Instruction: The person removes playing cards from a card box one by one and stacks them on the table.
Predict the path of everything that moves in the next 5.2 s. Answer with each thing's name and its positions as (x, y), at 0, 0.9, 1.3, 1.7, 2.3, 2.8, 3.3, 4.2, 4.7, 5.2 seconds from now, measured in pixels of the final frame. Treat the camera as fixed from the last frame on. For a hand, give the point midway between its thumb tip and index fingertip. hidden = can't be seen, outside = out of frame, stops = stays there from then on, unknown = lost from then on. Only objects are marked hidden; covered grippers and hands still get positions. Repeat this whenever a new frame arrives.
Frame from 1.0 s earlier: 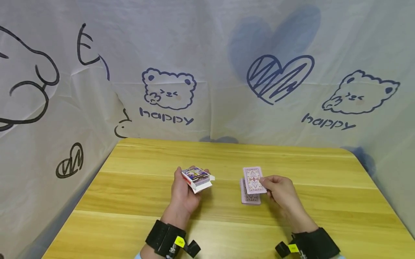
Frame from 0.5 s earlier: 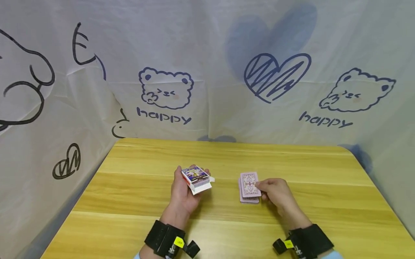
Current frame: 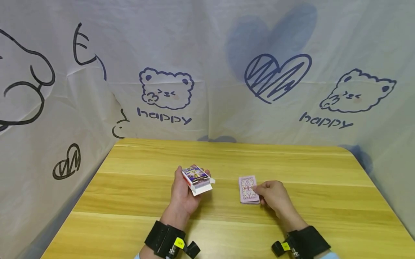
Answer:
purple playing card box: (196, 178) (196, 177) (196, 177) (196, 177) (196, 177) (198, 177) (207, 181) (211, 184) (211, 183) (207, 181)
left hand: (186, 165) (186, 163) (186, 163) (186, 163) (186, 163) (188, 163) (196, 167) (201, 166) (200, 166) (197, 164)
right hand: (251, 187) (252, 188) (253, 189) (254, 189) (256, 187) (256, 186) (234, 184) (223, 192) stops

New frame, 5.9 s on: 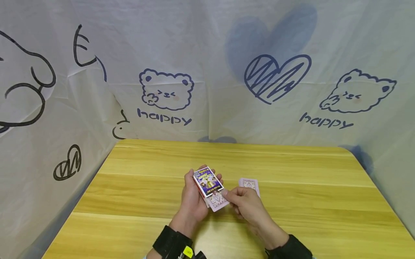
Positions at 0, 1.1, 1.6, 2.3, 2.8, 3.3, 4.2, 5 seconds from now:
purple playing card box: (208, 182) (192, 177) (194, 177) (195, 178) (195, 178) (195, 178) (205, 182) (208, 183)
pink-backed playing card: (217, 201) (240, 183) (254, 184) (251, 190) (250, 191) (251, 191) hidden (250, 186)
left hand: (198, 165) (182, 164) (184, 163) (186, 163) (186, 163) (186, 163) (194, 166) (198, 166)
right hand: (222, 192) (244, 184) (257, 186) (254, 191) (254, 193) (254, 193) (226, 185) (219, 194)

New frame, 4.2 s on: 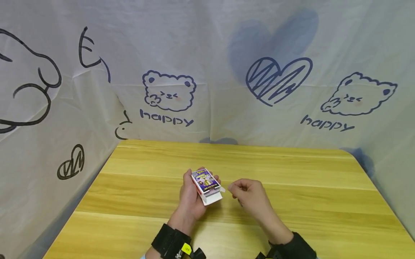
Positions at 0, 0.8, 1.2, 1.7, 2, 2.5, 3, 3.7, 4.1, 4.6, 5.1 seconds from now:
pink-backed playing card: hidden (215, 194) (216, 195) (216, 196) (216, 197) (216, 198) (216, 200) (217, 202) (218, 205) (218, 208) (245, 183)
right hand: (227, 185) (220, 194) (221, 194) (221, 194) (221, 194) (222, 193) (220, 195) (220, 194) (221, 198) (225, 203) (248, 184)

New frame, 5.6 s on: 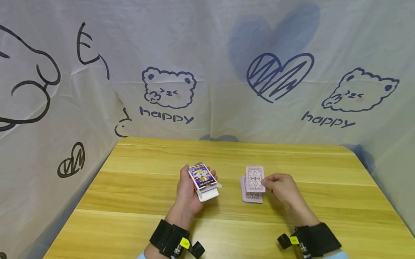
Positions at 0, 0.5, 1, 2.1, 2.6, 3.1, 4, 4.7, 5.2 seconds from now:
purple playing card box: (203, 178) (203, 178) (203, 178) (203, 179) (204, 179) (206, 180) (212, 181) stops
pink-backed playing card: (255, 179) (254, 184) (251, 186) (249, 187) (251, 187) (253, 185) stops
right hand: (258, 179) (257, 184) (255, 187) (255, 190) (256, 190) (254, 182) (223, 193) stops

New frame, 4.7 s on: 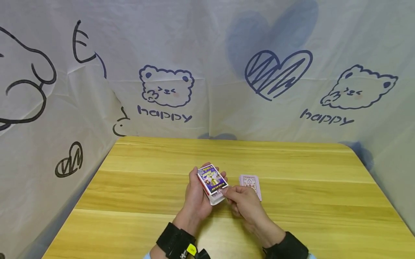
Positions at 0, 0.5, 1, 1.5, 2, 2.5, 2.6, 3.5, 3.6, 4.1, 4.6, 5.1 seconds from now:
purple playing card box: (213, 181) (212, 179) (212, 178) (212, 180) (211, 180) (204, 178) stops
pink-backed playing card: (219, 194) (218, 196) (219, 198) (222, 202) (222, 206) (231, 198) (237, 189) (255, 181) (254, 182) (251, 186) stops
right hand: (222, 192) (223, 190) (221, 192) (223, 191) (224, 198) (236, 191) (241, 183) (259, 179) (258, 181) (255, 184) (254, 187) (254, 189)

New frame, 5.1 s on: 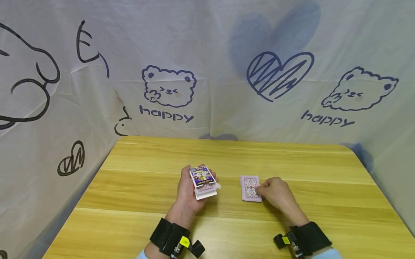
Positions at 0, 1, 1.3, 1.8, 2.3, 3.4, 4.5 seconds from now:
purple playing card box: (203, 178) (204, 179) (206, 180) (209, 182) (212, 183) (214, 182) (215, 182)
pink-backed playing card: (207, 189) (208, 189) (210, 190) (213, 191) (216, 193) (220, 194) (220, 196)
left hand: (195, 163) (196, 164) (198, 165) (200, 166) (203, 166) stops
right hand: (255, 189) (256, 187) (255, 179) (231, 186) (222, 196) (224, 190) (227, 193)

